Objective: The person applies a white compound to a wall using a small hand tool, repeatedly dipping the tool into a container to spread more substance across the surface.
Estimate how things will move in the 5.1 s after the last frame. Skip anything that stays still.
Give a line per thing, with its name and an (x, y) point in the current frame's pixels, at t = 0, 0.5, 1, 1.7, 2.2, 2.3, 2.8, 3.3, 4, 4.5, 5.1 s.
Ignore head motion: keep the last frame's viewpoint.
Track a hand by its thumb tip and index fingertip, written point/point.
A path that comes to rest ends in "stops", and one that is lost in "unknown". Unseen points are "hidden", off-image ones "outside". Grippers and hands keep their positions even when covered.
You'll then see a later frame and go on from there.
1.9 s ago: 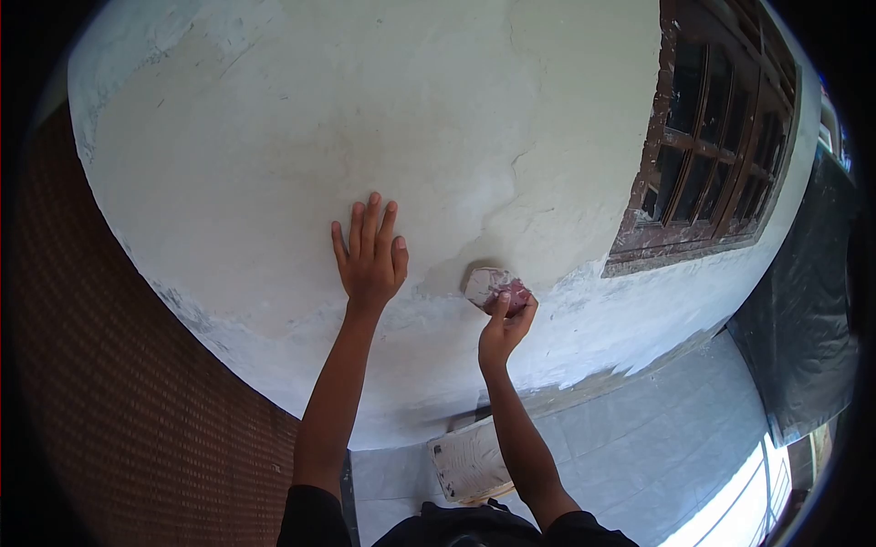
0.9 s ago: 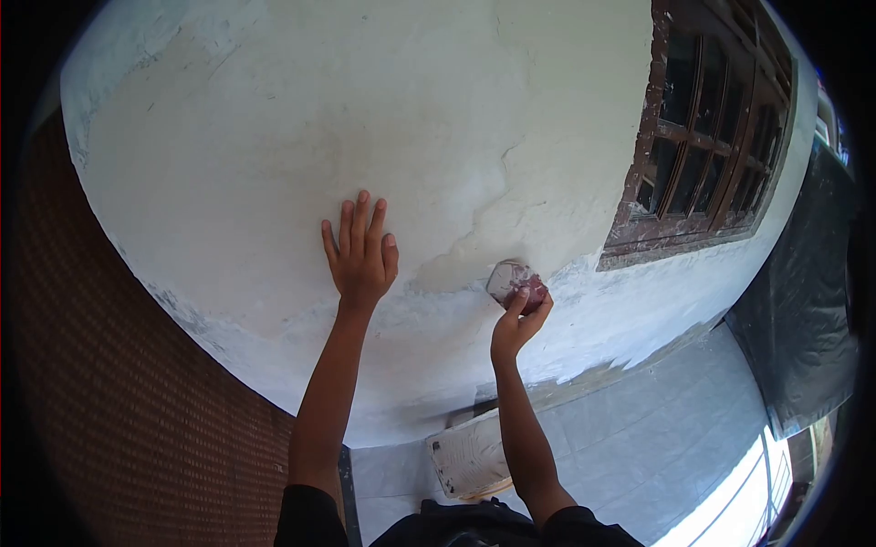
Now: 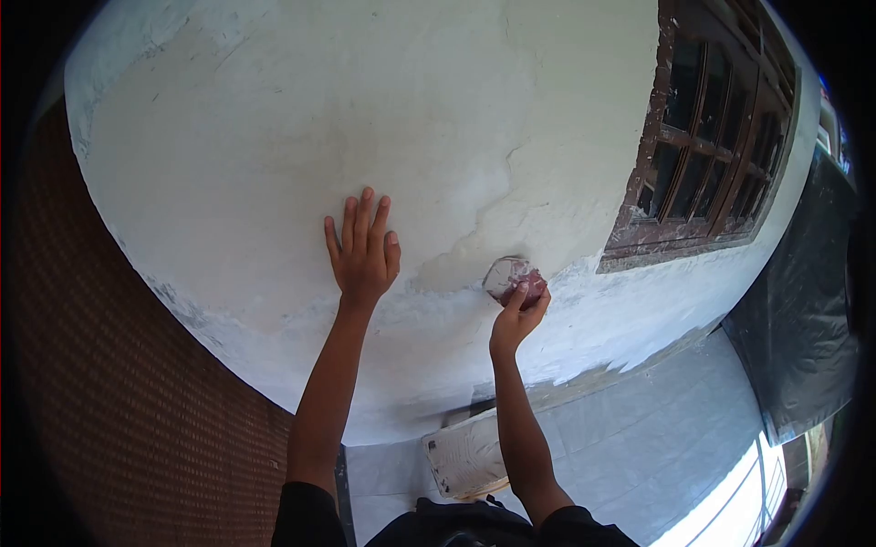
paint-stained brush with dark red handle: (515, 282) (479, 287) (547, 280) (551, 261) (505, 278) (506, 275) (524, 277) (548, 276) (531, 274) (502, 286) (519, 278)
right hand: (513, 285)/(525, 278) (498, 288)/(512, 277) (551, 281)/(559, 276) (561, 265)/(572, 259) (516, 279)/(525, 268) (516, 276)/(527, 266) (534, 280)/(543, 271) (550, 279)/(559, 274) (551, 277)/(561, 270) (512, 287)/(522, 276) (520, 282)/(531, 274)

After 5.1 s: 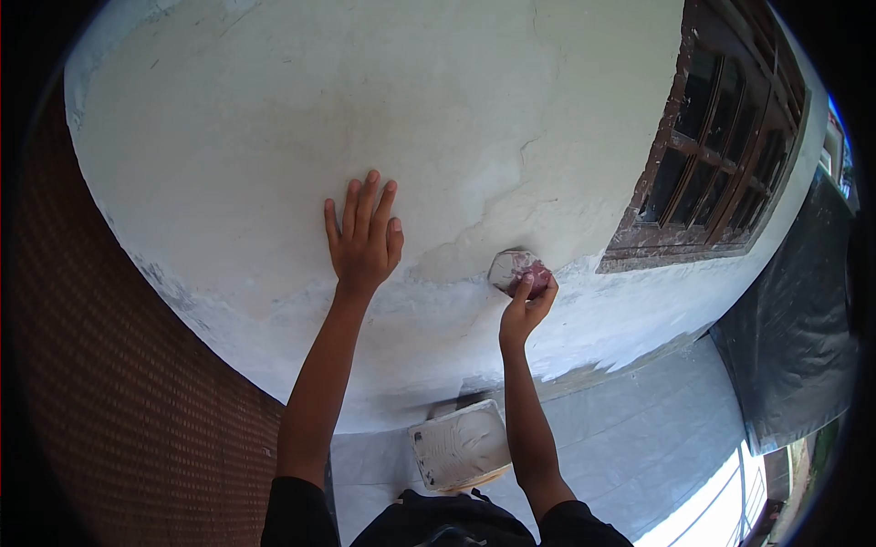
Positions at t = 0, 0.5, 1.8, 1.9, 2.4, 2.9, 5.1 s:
paint-stained brush with dark red handle: (520, 273) (537, 276) (540, 271) (557, 276) (576, 283) (582, 280) (517, 272)
right hand: (522, 278)/(533, 270) (536, 279)/(547, 273) (545, 274)/(554, 272) (563, 279)/(572, 278) (584, 288)/(589, 288) (589, 285)/(593, 283) (530, 273)/(541, 263)

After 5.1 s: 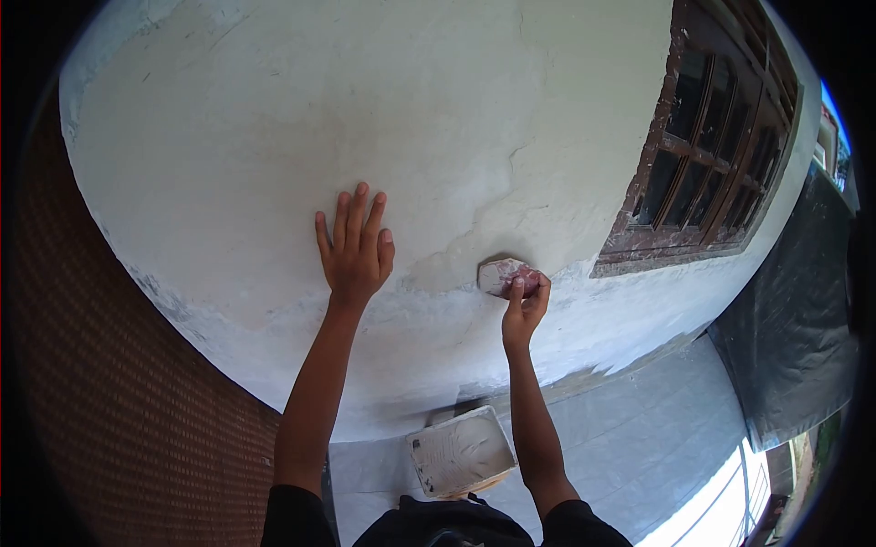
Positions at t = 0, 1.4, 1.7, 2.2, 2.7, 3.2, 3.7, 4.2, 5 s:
paint-stained brush with dark red handle: (509, 279) (515, 282) (527, 275) (538, 272) (560, 275) (567, 280) (548, 279) (520, 288) (565, 292)
right hand: (523, 280)/(533, 270) (528, 282)/(537, 274) (534, 278)/(545, 270) (535, 276)/(549, 270) (561, 280)/(569, 277) (569, 285)/(575, 282) (555, 288)/(562, 283) (531, 291)/(541, 283) (570, 295)/(577, 292)

